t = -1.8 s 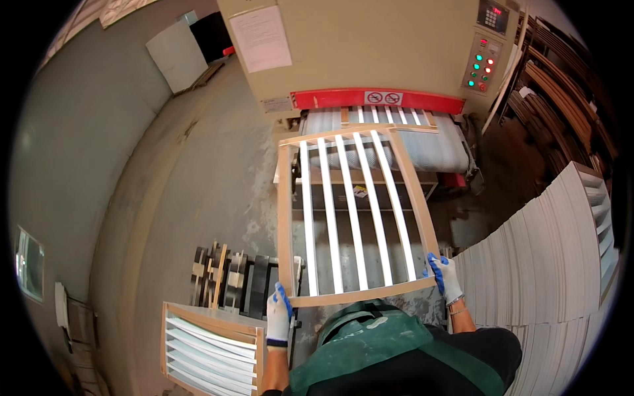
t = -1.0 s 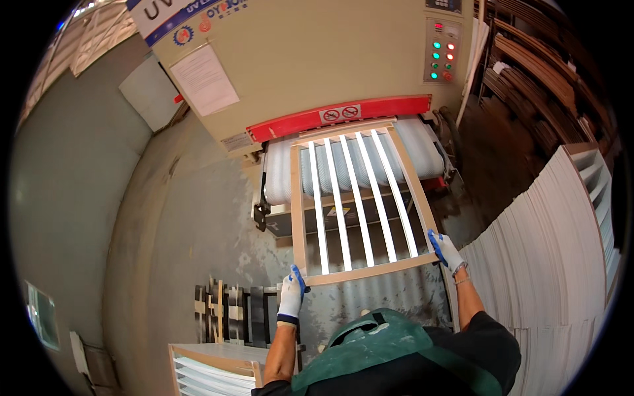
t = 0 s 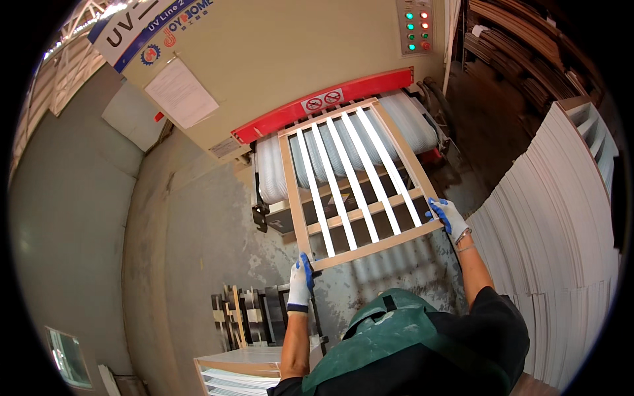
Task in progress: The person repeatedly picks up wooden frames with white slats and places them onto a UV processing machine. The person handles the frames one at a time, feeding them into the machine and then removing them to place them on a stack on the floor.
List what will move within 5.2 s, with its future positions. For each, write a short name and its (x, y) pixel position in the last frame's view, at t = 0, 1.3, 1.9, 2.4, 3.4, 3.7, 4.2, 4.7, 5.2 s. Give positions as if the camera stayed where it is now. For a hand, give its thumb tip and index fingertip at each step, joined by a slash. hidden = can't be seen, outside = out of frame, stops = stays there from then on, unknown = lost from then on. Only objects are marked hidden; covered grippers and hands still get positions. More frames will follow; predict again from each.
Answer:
wooden frame with white slats: (355, 183) (385, 239) (388, 233) (383, 213) (367, 176) (348, 176) (337, 184) stops
left hand: (301, 254)/(315, 258) (336, 313)/(343, 320) (333, 309)/(342, 317) (325, 293)/(332, 301) (319, 295)/(327, 294) (315, 319)/(322, 317) outside outside outside
right hand: (433, 202)/(429, 203) (470, 253)/(466, 255) (466, 249)/(462, 255) (457, 232)/(455, 238) (434, 191)/(433, 199) (436, 184)/(431, 182) (390, 245)/(392, 255) (283, 364)/(288, 360) (285, 356)/(292, 353)

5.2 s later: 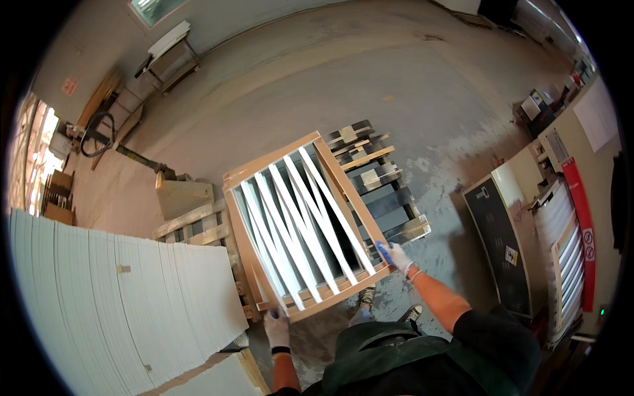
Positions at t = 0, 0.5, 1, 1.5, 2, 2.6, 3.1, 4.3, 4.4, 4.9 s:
wooden frame with white slats: (301, 228) (401, 246) (536, 268) (562, 303) (576, 294) (580, 280) (578, 280) (569, 322) stops
wooden frame with white slats: (301, 232) (426, 259) (567, 289) (582, 315) (595, 302) (598, 285) stops
left hand: (282, 307)/(279, 311) (319, 327)/(304, 309) (411, 265)/(403, 268) (489, 261)/(487, 255) (511, 264)/(506, 260) (528, 250)/(516, 260) (530, 253)/(519, 260) (499, 297)/(483, 306) stops
right hand: (381, 246)/(382, 252) (444, 278)/(444, 276) (499, 335)/(501, 332) (508, 362)/(506, 361) (527, 351)/(526, 349) (537, 341)/(532, 340) (537, 338)/(533, 337) (506, 378)/(503, 375) stops

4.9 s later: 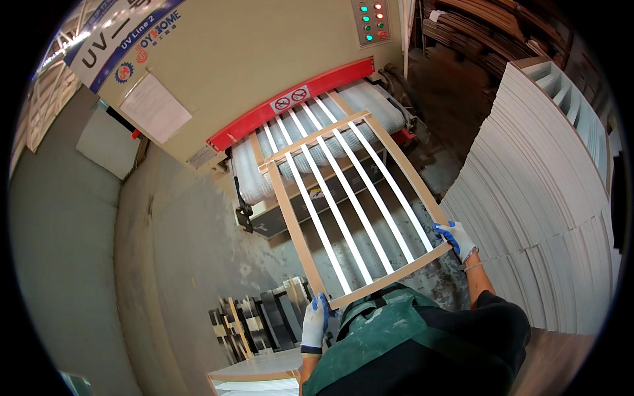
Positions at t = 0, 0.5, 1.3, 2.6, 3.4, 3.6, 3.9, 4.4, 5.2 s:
wooden frame with white slats: (351, 206) (355, 198) (337, 173) (314, 138) stops
wooden frame with white slats: hidden hidden hidden outside (275, 395) (277, 384) (272, 348) (308, 237) (331, 185)
wooden frame with white slats: hidden hidden hidden hidden outside outside (238, 382) (280, 282) (323, 184)
left hand: (321, 296)/(330, 303) (321, 290)/(329, 301) (302, 265)/(313, 269) outside outside outside outside (278, 328)/(294, 334) (297, 279)/(294, 271)
right hand: (438, 225)/(436, 226) (433, 217)/(434, 220) (419, 180)/(417, 189) (336, 269)/(343, 277) (285, 360)/(293, 353) (287, 350)/(292, 345) (310, 321)/(318, 315) (402, 247)/(402, 246) (414, 192)/(415, 200)

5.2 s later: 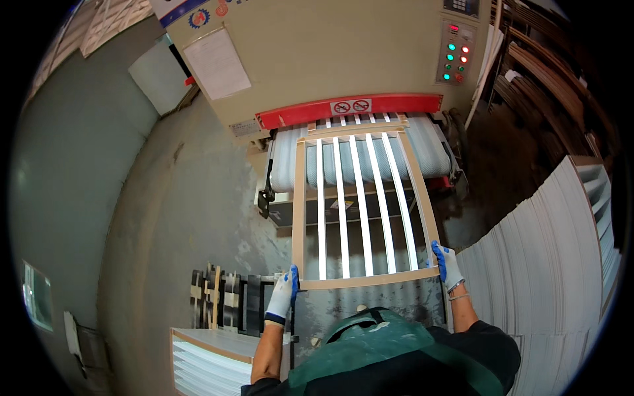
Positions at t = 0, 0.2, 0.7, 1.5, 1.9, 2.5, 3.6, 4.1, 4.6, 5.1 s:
wooden frame with white slats: (362, 205) (361, 197) (360, 179) (369, 199) (371, 223) (374, 234) (379, 226) (377, 210) (375, 194) (362, 177)
wooden frame with white slats: (362, 208) (359, 196) (357, 176) (356, 158) (356, 158) (356, 158) (356, 158) (356, 158) hidden hidden
left hand: (293, 278)/(293, 269) (295, 264)/(303, 279) (294, 241)/(305, 251) (310, 271)/(311, 271) (312, 296)/(314, 300) (314, 310)/(314, 309) (315, 297)/(317, 309) (312, 277)/(315, 286) (303, 278)/(311, 279) (287, 315)/(291, 316)
right hand: (435, 243)/(433, 251) (436, 234)/(432, 241) (436, 222)/(431, 232) (441, 241)/(441, 249) (446, 269)/(445, 273) (447, 282)/(445, 285) (446, 275)/(443, 274) (451, 249)/(445, 256) (442, 228)/(438, 234) (446, 211)/(441, 211)

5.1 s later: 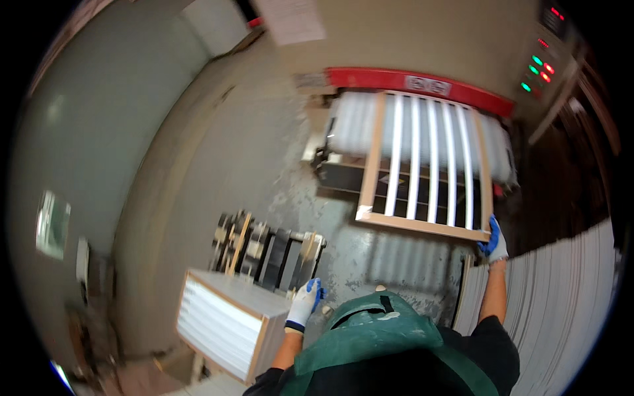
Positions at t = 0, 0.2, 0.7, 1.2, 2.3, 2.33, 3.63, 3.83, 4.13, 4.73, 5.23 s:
wooden frame with white slats: (430, 160) (434, 160) (440, 113) (440, 113) (440, 113) (440, 113) (440, 113) hidden hidden hidden hidden
wooden frame with white slats: (224, 327) (224, 327) (226, 326) (222, 325) (347, 239) (358, 236) (436, 177) (437, 169) (437, 160) (441, 186) (441, 223)
wooden frame with white slats: hidden hidden hidden (190, 339) (311, 303) (330, 300) (476, 184) (473, 173) (469, 161) (480, 162) (480, 162)
left hand: (317, 283)/(319, 283) (286, 323)/(284, 314) (253, 375)/(252, 382) (262, 374)/(265, 376) (281, 298)/(283, 308) (286, 290)/(289, 303) (344, 225)/(345, 243) (345, 214)/(349, 231) (348, 204)/(352, 215) (344, 235)/(346, 235) (346, 262)/(344, 272)
right hand: (495, 221)/(490, 218) (509, 225)/(501, 218) (303, 288)/(308, 291) (262, 304)/(273, 300) (422, 287)/(423, 287) (429, 288)/(430, 287) (480, 245)/(475, 259) (481, 237)/(477, 251) (483, 228)/(476, 235) (476, 253)/(474, 252) (474, 286)/(472, 285)

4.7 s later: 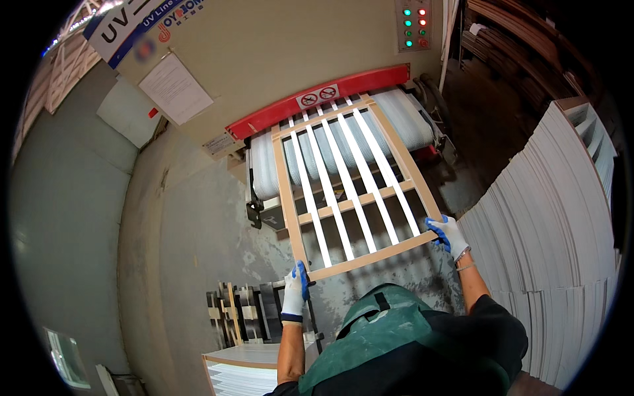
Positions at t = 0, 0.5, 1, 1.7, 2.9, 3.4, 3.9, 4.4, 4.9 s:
wooden frame with white slats: (351, 186) (359, 223) (369, 235) (377, 228) (366, 182) (351, 166) (345, 159) (328, 164) (328, 164)
left hand: (300, 269)/(304, 268) (311, 292)/(317, 300) (312, 300)/(320, 305) (315, 298)/(323, 308) (303, 267)/(312, 278) (298, 288)/(308, 289) (304, 371)/(303, 370) outside outside
right hand: (428, 220)/(427, 220) (444, 249)/(443, 249) (446, 259)/(446, 259) (446, 259)/(446, 259) (443, 212)/(437, 219) (434, 191)/(429, 196) (446, 179)/(433, 182) (296, 332)/(302, 333) (283, 356)/(289, 348)

